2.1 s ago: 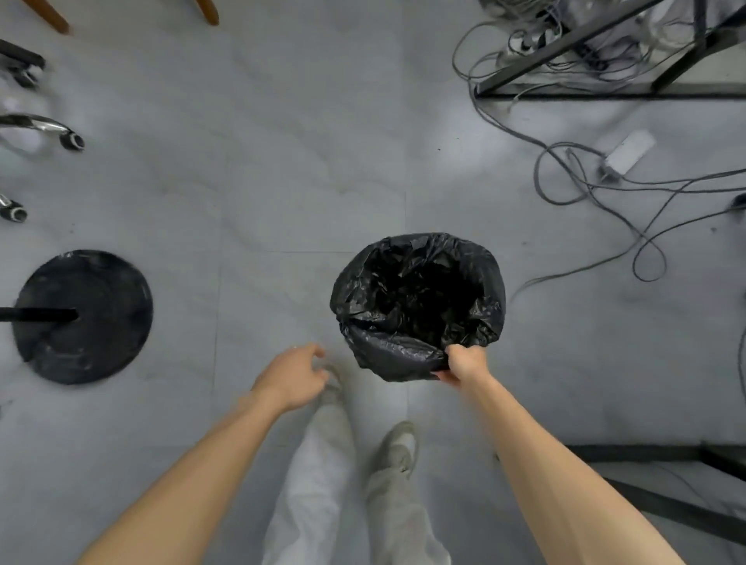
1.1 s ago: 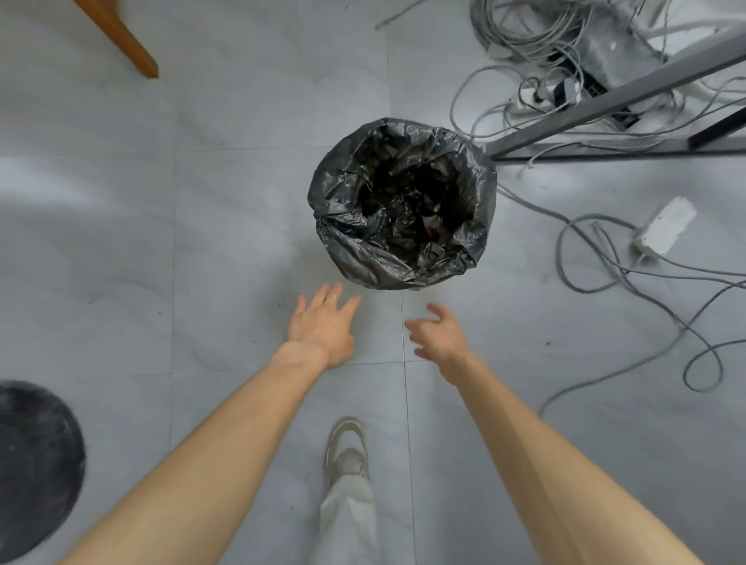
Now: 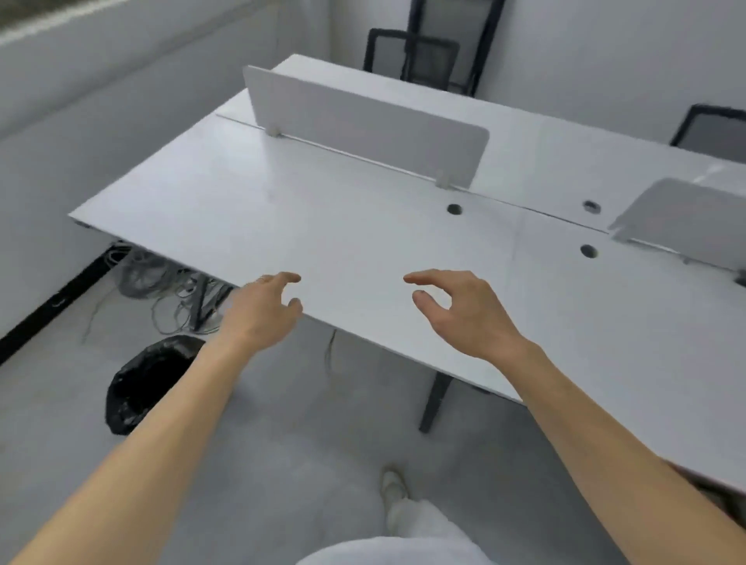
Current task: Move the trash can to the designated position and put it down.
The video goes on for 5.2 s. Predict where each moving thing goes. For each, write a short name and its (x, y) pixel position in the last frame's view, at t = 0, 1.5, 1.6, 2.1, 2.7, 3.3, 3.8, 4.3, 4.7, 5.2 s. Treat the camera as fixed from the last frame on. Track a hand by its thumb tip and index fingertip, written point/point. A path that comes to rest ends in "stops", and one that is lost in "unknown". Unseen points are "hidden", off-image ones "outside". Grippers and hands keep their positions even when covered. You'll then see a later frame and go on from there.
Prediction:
left hand: (296, 299)/(299, 276) outside unknown

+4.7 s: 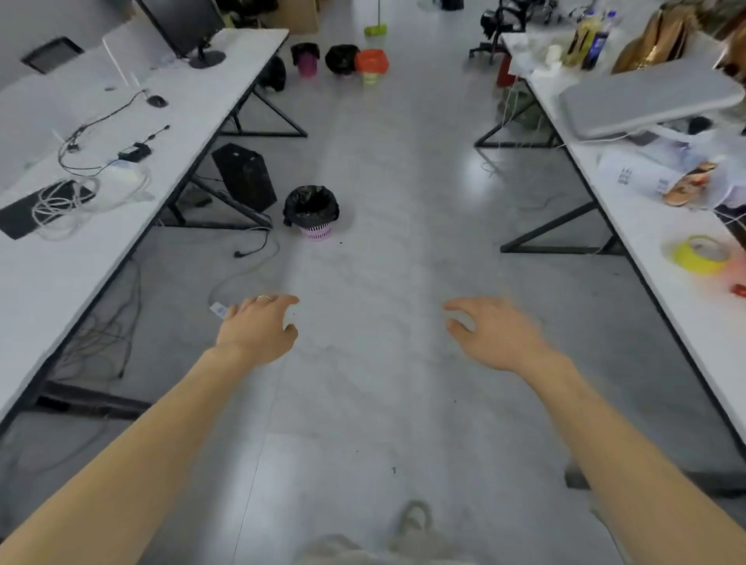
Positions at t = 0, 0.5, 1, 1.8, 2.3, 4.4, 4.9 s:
left hand: (290, 325)/(296, 296) (332, 159)/(334, 145) (355, 68)/(356, 61) (357, 4)/(358, 2) outside (341, 16)/(339, 21) (343, 54)/(343, 59)
right hand: (451, 322)/(446, 307) (434, 142)/(433, 142) (432, 76)/(432, 75) outside outside (361, 18)/(364, 24) (368, 62)/(373, 67)

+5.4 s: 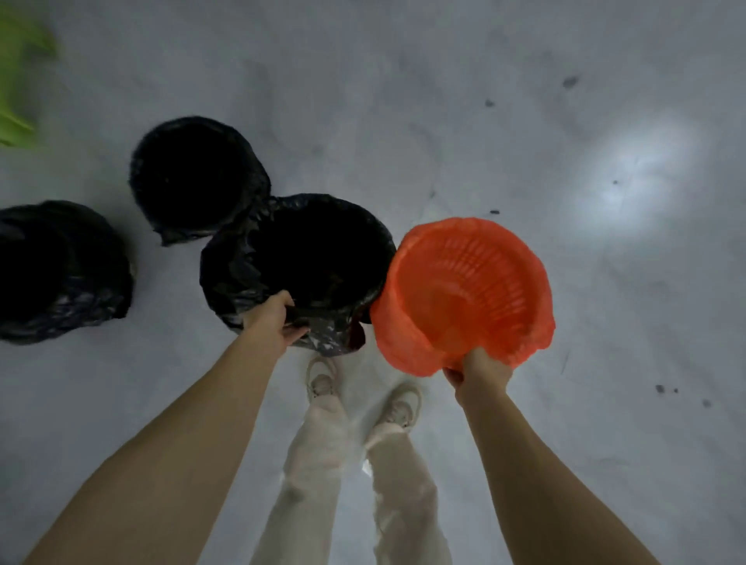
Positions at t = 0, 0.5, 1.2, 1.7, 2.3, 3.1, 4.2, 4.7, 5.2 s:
trash can with black liner: (301, 270) outside hidden hidden hidden hidden hidden hidden outside
trash can with orange liner: (463, 296) outside hidden hidden hidden hidden hidden hidden outside

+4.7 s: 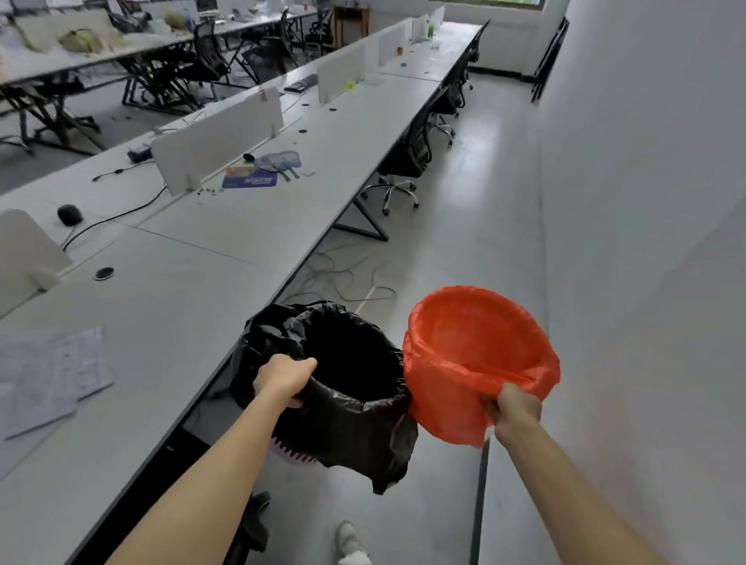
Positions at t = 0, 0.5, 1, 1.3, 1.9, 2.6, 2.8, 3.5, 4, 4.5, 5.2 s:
trash can with black liner: (330, 393) (329, 370) (323, 428) (317, 447) (318, 448) (392, 311) (423, 262) (462, 203) (469, 180) (483, 143) (483, 90)
trash can with orange liner: (479, 363) (437, 323) (392, 361) (371, 372) (362, 383) stops
left hand: (312, 361)/(303, 376) (316, 356)/(307, 361) (311, 420)/(304, 433) (309, 446)/(303, 459) (309, 446)/(306, 460) (376, 312)/(370, 320) (395, 268)/(389, 274) (426, 198)/(420, 204) (420, 166)/(416, 171) (444, 118)/(442, 124) (463, 79)/(458, 88)
right hand: (485, 391)/(504, 376) (451, 342)/(454, 337) (402, 375)/(402, 371) (379, 395)/(376, 391) (374, 406)/(376, 413) (441, 333)/(457, 351) (463, 289)/(465, 295) (492, 218)/(493, 223) (497, 181)/(498, 186) (504, 142)/(505, 147) (502, 96)/(503, 98)

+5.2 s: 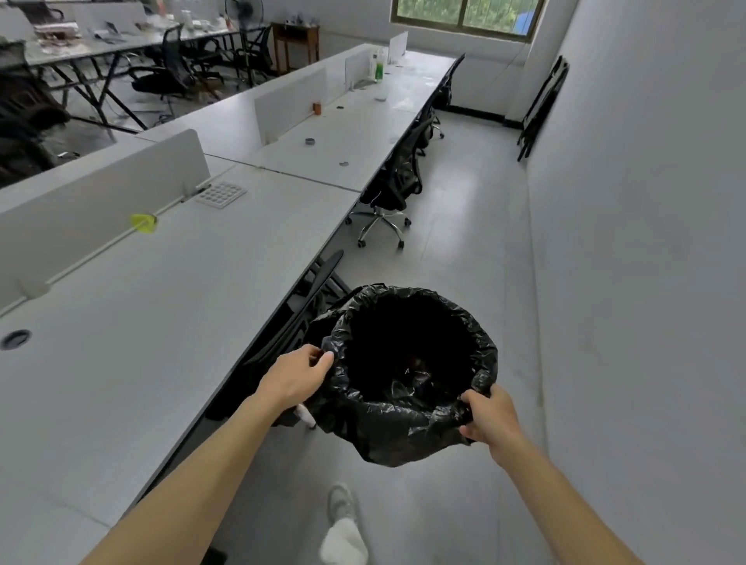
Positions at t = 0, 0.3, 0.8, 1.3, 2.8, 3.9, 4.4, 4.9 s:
trash can with black liner: (404, 370) (417, 275) (424, 242) (420, 261) (431, 217) hidden hidden hidden
left hand: (333, 351)/(325, 358) (368, 261)/(357, 269) (392, 231)/(385, 231) (397, 255)/(394, 257) (414, 202)/(411, 207) outside outside unknown
right hand: (466, 397)/(469, 394) (466, 282)/(473, 281) (462, 244)/(462, 248) (449, 258)/(453, 260) (430, 190)/(426, 194) (282, 403)/(255, 429) outside unknown

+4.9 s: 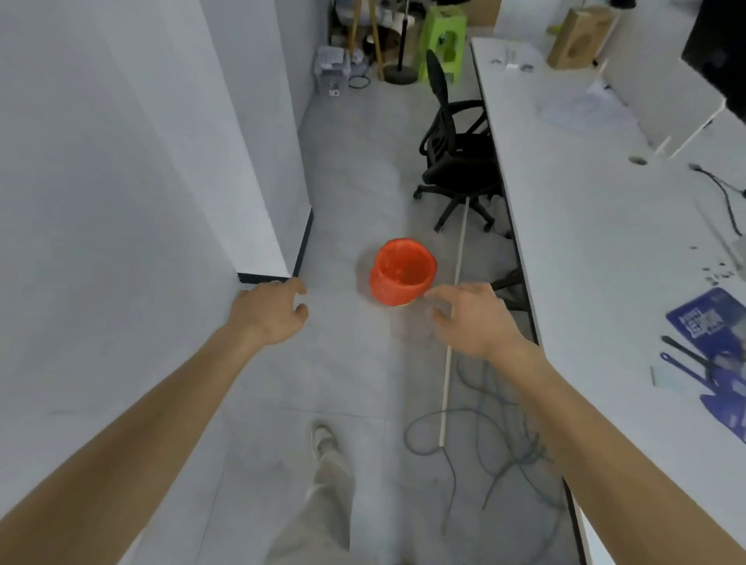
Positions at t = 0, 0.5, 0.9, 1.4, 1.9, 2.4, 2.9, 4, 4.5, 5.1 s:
left hand: (302, 301)/(302, 287) (314, 145)/(316, 143) (343, 78)/(344, 78) (372, 37)/(372, 40) outside/(406, 0) outside outside outside outside (538, 40)/(533, 43)
right hand: (433, 310)/(426, 296) (387, 140)/(384, 147) (390, 74)/(391, 80) (403, 25)/(404, 27) outside/(432, 0) outside outside outside outside (543, 47)/(544, 54)

